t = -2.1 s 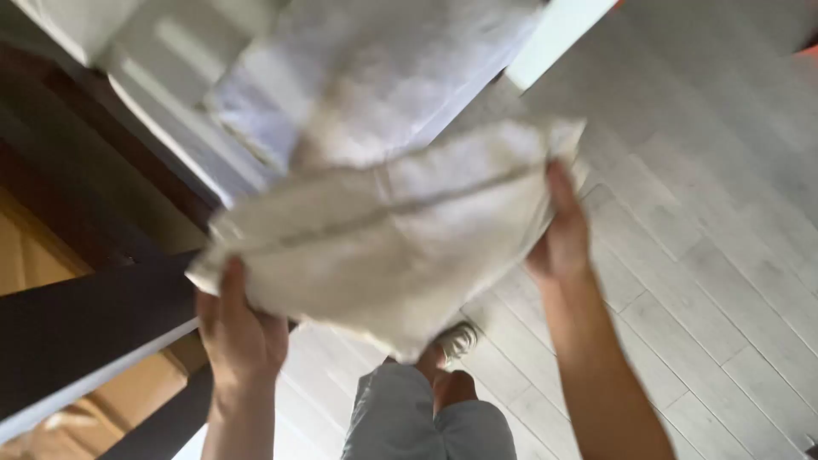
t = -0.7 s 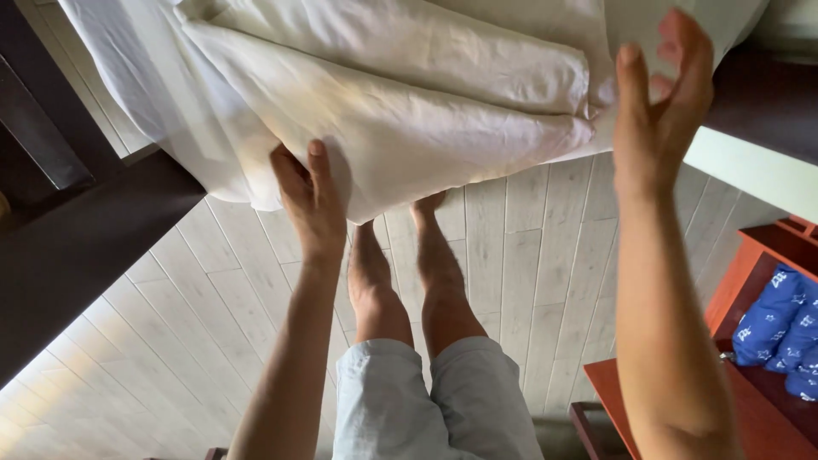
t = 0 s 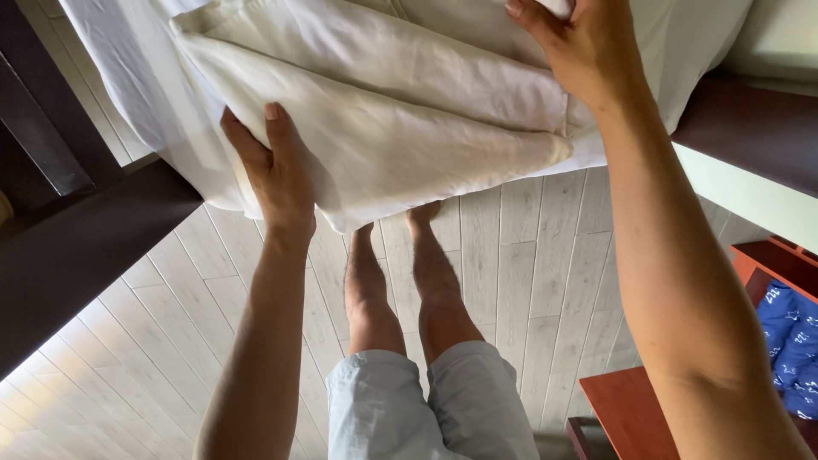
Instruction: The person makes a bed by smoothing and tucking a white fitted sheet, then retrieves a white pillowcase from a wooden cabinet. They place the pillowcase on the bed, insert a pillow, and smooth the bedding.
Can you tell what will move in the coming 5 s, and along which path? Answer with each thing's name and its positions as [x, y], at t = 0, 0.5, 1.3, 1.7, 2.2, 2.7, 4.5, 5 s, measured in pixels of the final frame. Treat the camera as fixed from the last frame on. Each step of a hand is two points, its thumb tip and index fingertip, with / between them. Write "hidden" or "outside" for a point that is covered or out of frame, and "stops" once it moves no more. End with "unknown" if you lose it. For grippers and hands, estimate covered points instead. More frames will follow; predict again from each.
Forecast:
white cloth with diagonal folds: [396, 89] [425, 78] [424, 79] [428, 66] [451, 68] [430, 74] stops
left hand: [266, 109]/[230, 92] [247, 6]/outside [298, 155]/[300, 153] [281, 50]/[275, 46] [297, 64]/[282, 59] [331, 180]/[321, 177] unknown
right hand: [512, 6]/outside [609, 16]/[622, 23] [569, 127]/[576, 114] [569, 66]/[603, 39] [610, 35]/[631, 14] [573, 169]/[588, 164] [584, 115]/[577, 136] [580, 115]/[572, 130]

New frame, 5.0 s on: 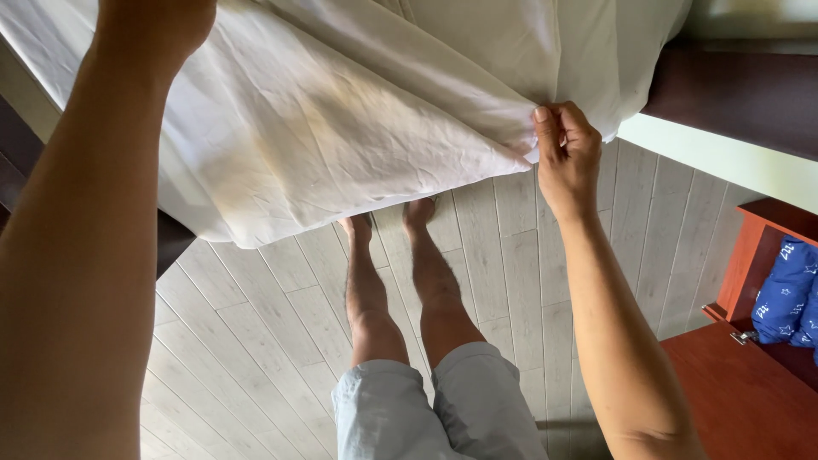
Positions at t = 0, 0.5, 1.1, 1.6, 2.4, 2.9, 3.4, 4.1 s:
large folded white sheet: [224, 134] [224, 134] [224, 134] [224, 134] [224, 134] [224, 134] [224, 134] [197, 112]
right hand: [538, 109]/[534, 124] [582, 111]/[582, 96] [589, 70]/[616, 31] [582, 2]/outside outside [594, 13]/outside [602, 127]/[611, 105] [636, 120]/[641, 109]

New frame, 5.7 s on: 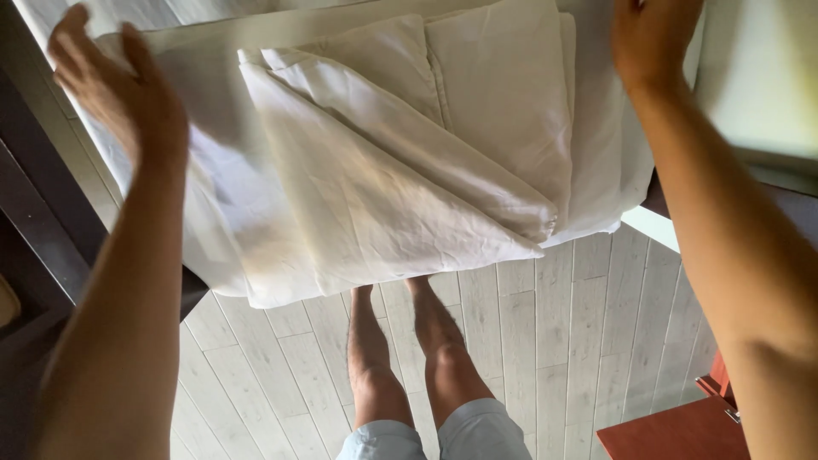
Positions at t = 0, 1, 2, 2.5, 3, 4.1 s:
white cloth with diagonal folds: [415, 147] [415, 147] [416, 161] [413, 157] [423, 165] [417, 161]
left hand: [118, 37]/[101, 19] [284, 204]/[249, 163] [329, 155]/[315, 126] [322, 80]/[313, 69] [374, 95]/[373, 58] [397, 129]/[380, 108]

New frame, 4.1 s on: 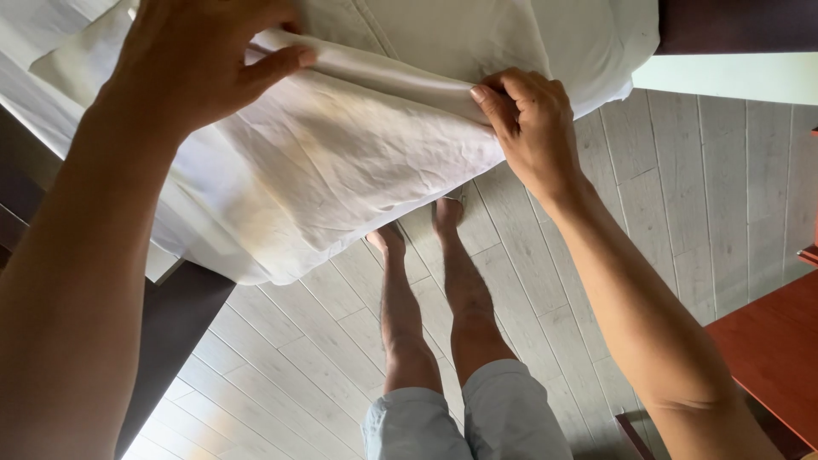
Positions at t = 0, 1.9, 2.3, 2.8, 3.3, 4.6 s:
left hand: [311, 56]/[286, 40] outside [292, 103]/[257, 60] [406, 237]/[393, 217] [551, 296]/[581, 276] outside
right hand: [473, 89]/[484, 95] [517, 103]/[516, 96] [435, 180]/[435, 175] [430, 239]/[426, 238] [488, 396]/[497, 394] outside

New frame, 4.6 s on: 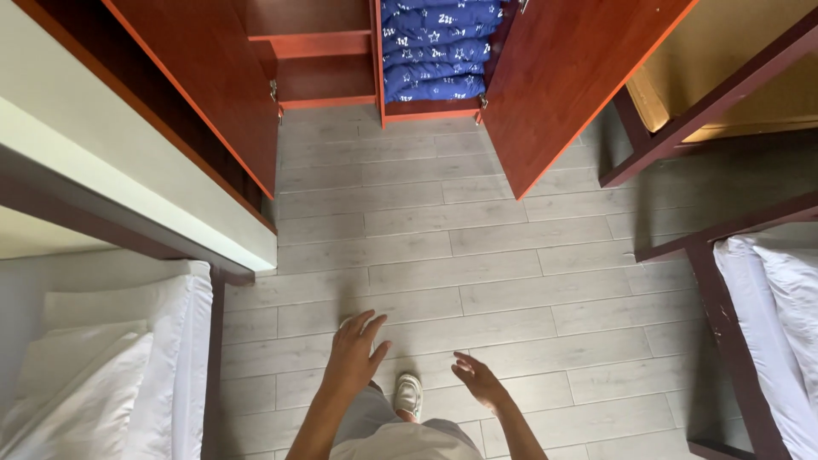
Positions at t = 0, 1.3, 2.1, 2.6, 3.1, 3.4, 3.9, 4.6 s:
left hand: [388, 343]/[382, 316] [321, 132]/[316, 114] [312, 5]/outside outside outside outside outside outside
right hand: [453, 367]/[455, 354] [364, 132]/[368, 130] [361, 13]/[363, 15] outside outside outside outside [431, 35]/[445, 25]

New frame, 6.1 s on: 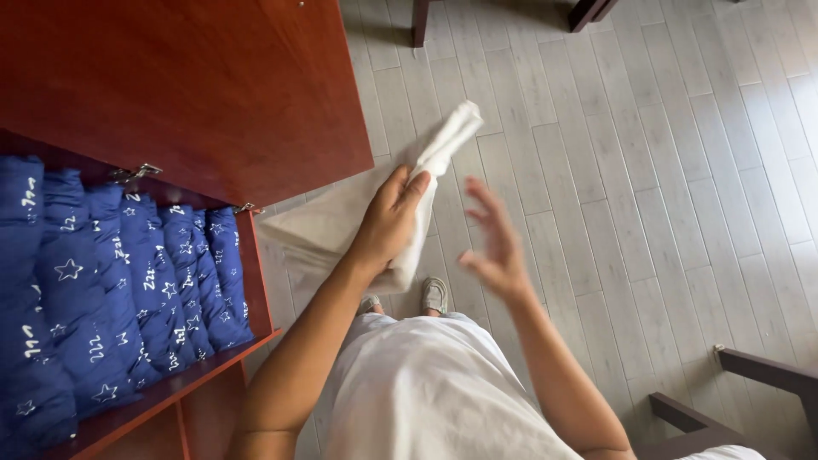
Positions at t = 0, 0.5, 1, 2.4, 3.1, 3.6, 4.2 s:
white pillowcase: [383, 211] [415, 247] [415, 251] [389, 191] [400, 333] [426, 313] [410, 285]
left hand: [426, 179]/[427, 193] [409, 238]/[407, 202] [446, 263]/[392, 202] [138, 205]/[134, 187] [85, 279]/[117, 247] [450, 167]/[441, 158] [415, 177]/[441, 159]
right hand: [458, 260]/[475, 183] [450, 239]/[419, 223] [434, 262]/[419, 217] [680, 150]/[660, 141] [806, 192]/[773, 159] [479, 143]/[447, 145] [430, 175]/[463, 113]

